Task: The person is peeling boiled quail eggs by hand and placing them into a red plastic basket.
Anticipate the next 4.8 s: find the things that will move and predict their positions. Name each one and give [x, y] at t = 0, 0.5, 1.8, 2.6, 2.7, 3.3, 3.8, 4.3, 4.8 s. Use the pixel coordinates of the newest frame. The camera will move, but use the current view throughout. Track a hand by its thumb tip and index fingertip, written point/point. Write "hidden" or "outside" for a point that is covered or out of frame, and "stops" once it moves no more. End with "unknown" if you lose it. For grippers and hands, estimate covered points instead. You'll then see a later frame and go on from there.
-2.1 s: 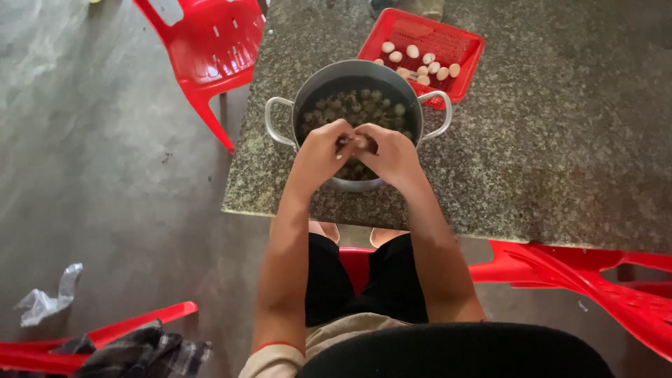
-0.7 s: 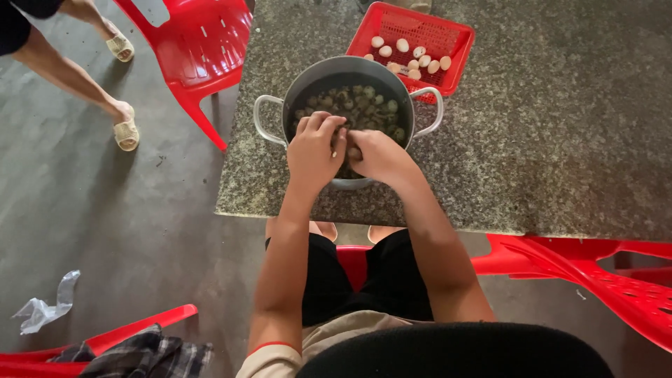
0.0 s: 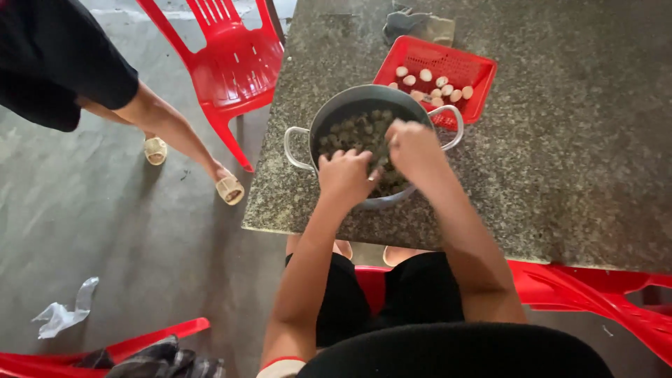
small quail egg: hidden hidden [396, 136] [394, 138] [385, 143] [378, 153] stops
left hand: [376, 173]/[368, 160] [386, 184]/[371, 162] [373, 164]/[367, 153] [378, 172]/[367, 159] [378, 173]/[368, 161] [371, 159]/[372, 153] stops
right hand: [397, 140]/[392, 141] [408, 77]/[411, 86] [395, 148]/[388, 133] [393, 139]/[397, 135] [386, 143]/[393, 135] [383, 161]/[377, 149] [382, 163]/[381, 143] [381, 161]/[381, 148] [383, 161]/[382, 152]

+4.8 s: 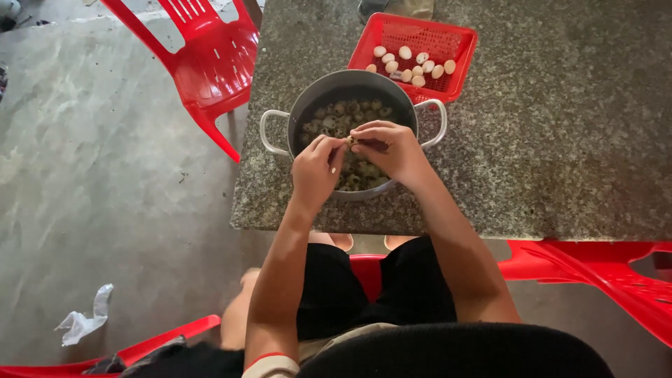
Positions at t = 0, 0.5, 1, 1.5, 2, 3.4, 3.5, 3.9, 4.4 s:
left hand: [343, 146]/[343, 147] [342, 151]/[337, 152] [340, 154]/[333, 157] [340, 144]/[341, 146] [338, 146]/[337, 148] [342, 144]/[344, 146] [342, 145]/[342, 147] [344, 148]/[346, 139] [345, 154]/[345, 152]

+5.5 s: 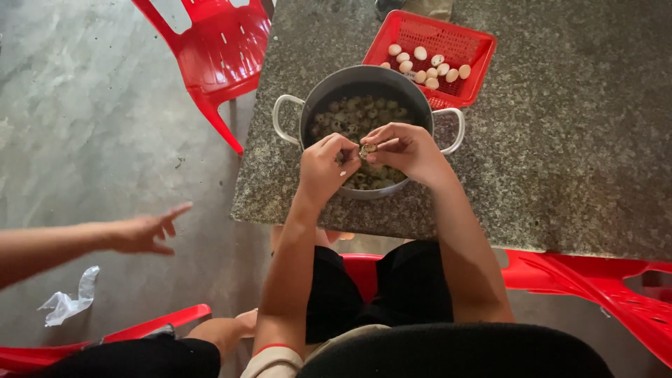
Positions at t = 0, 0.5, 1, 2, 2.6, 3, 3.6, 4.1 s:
left hand: [357, 151]/[354, 154] [363, 145]/[362, 145] [359, 149]/[356, 151] [358, 145]/[362, 129] [358, 140]/[359, 137] [358, 149]/[353, 150] stops
right hand: [370, 159]/[370, 145] [368, 150]/[369, 134] [369, 151]/[369, 139] [372, 142]/[370, 129] [376, 144]/[368, 131] [373, 151]/[364, 140] [367, 154]/[362, 129] [367, 146]/[366, 132]

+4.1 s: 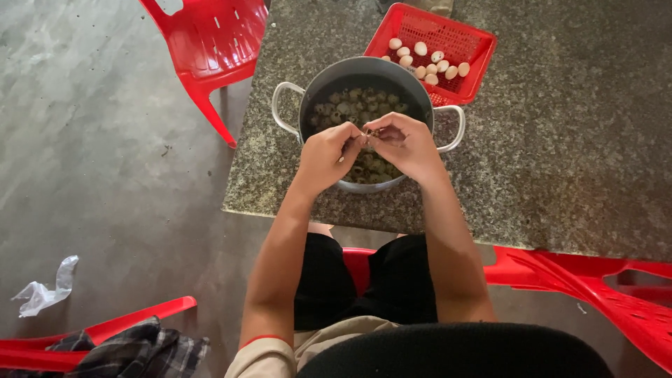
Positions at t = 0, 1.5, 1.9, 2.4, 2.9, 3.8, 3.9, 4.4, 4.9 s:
left hand: [359, 136]/[357, 145] [348, 123]/[349, 137] [340, 123]/[356, 112] [364, 147]/[361, 133] [360, 141]/[361, 134] [359, 136]/[364, 136] [358, 136]/[363, 134] [356, 137]/[356, 134] [356, 136]/[358, 135]
right hand: [368, 139]/[367, 125] [369, 133]/[369, 134] [375, 126]/[374, 124] [367, 136]/[367, 129] [363, 135]/[366, 129] [367, 143]/[368, 132] [368, 143]/[368, 133] [371, 145]/[368, 131] [363, 138]/[363, 128]

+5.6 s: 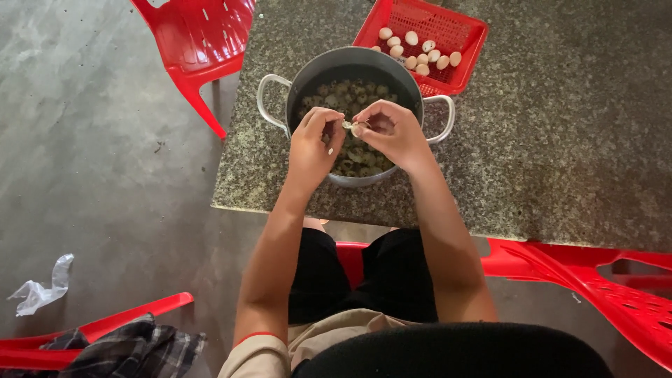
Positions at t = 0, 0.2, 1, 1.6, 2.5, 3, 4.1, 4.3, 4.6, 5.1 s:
left hand: [339, 122]/[341, 122] [334, 121]/[337, 114] [358, 135]/[362, 120] [353, 128]/[354, 127] [346, 127]/[343, 133] [343, 124]/[347, 127] [340, 130]/[349, 123] [353, 135]/[352, 130] [359, 139]/[352, 132] [350, 132]/[344, 134]
right hand: [358, 130]/[358, 120] [356, 130]/[359, 118] [354, 130]/[363, 116] [359, 135]/[361, 129] [357, 125]/[352, 119] [359, 130]/[352, 114] [350, 141]/[358, 131] [354, 137]/[360, 132] [362, 135]/[362, 132] [354, 137]/[355, 124]

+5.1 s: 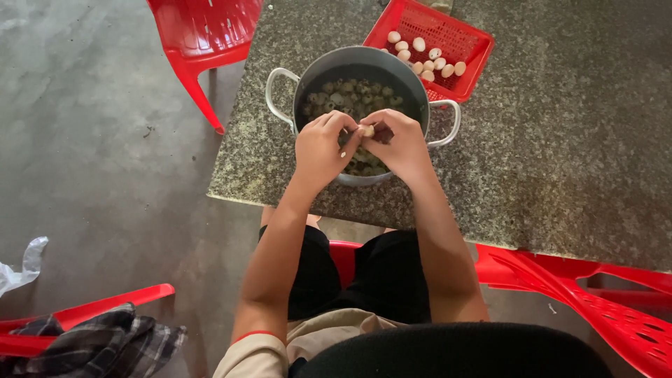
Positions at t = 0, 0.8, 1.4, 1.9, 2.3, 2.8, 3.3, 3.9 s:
small quail egg: [368, 130] [362, 145] [388, 99] [413, 55] stops
speckled quail egg: hidden hidden hidden hidden [385, 119] [389, 128] [374, 122] [370, 122]
left hand: [360, 131]/[354, 133] [354, 133]/[348, 107] [380, 161]/[371, 135] [373, 144]/[360, 120] [372, 137]/[355, 123] [371, 147]/[358, 135] [361, 131]/[365, 123] [358, 128]/[354, 134]
right hand: [363, 136]/[365, 123] [364, 154]/[361, 150] [417, 64]/[431, 61] [392, 125]/[391, 124] [366, 119]/[382, 122] [375, 122]/[394, 136] [371, 129]/[372, 116] [367, 128]/[366, 115]

